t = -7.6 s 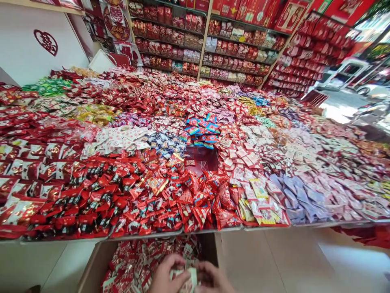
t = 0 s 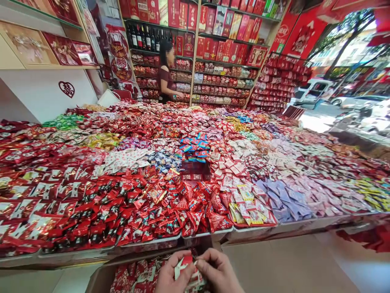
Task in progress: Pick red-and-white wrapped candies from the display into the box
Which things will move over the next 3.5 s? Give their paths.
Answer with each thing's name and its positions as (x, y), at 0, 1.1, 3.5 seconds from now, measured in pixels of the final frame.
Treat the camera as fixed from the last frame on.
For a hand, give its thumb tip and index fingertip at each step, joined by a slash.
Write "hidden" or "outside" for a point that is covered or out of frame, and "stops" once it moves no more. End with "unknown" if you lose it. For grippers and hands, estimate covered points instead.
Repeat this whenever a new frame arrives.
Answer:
red-and-white wrapped candy: (185, 265) (184, 254) (185, 167)
red-and-white wrapped candy: hidden (163, 282) (189, 207)
left hand: (194, 261)/(191, 253) (168, 251)/(170, 236) (189, 208)/(184, 202)
right hand: (198, 262)/(199, 267) (196, 249)/(194, 248) (190, 194)/(191, 198)

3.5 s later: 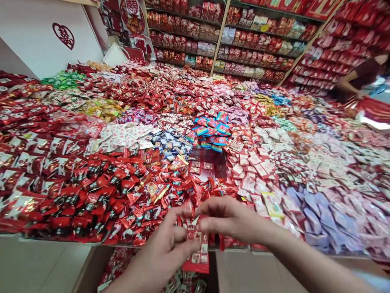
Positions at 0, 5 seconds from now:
left hand: (195, 240)/(188, 217) outside/(195, 282)
right hand: (199, 220)/(200, 220) outside/(190, 288)

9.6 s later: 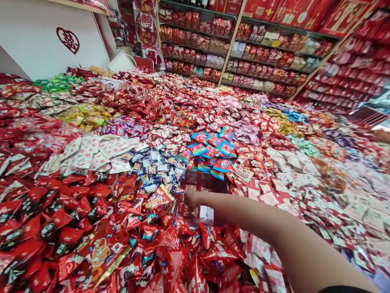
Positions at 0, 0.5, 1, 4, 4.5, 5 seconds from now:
red-and-white wrapped candy: (188, 208) (187, 212) (180, 252) hidden hidden hidden

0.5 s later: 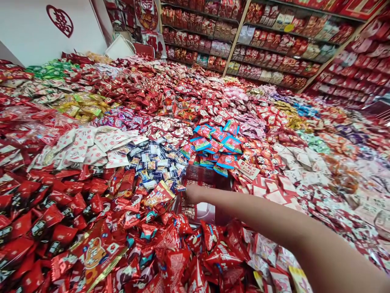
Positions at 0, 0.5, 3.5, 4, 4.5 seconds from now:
red-and-white wrapped candy: (188, 209) (179, 270) hidden hidden hidden

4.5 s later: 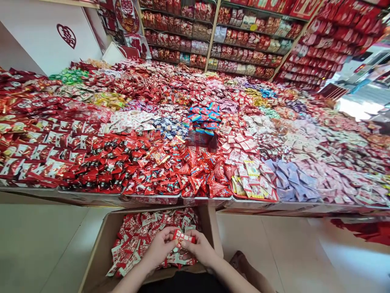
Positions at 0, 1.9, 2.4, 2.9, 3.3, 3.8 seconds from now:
red-and-white wrapped candy: hidden hidden hidden (194, 205) (202, 202) (192, 246)

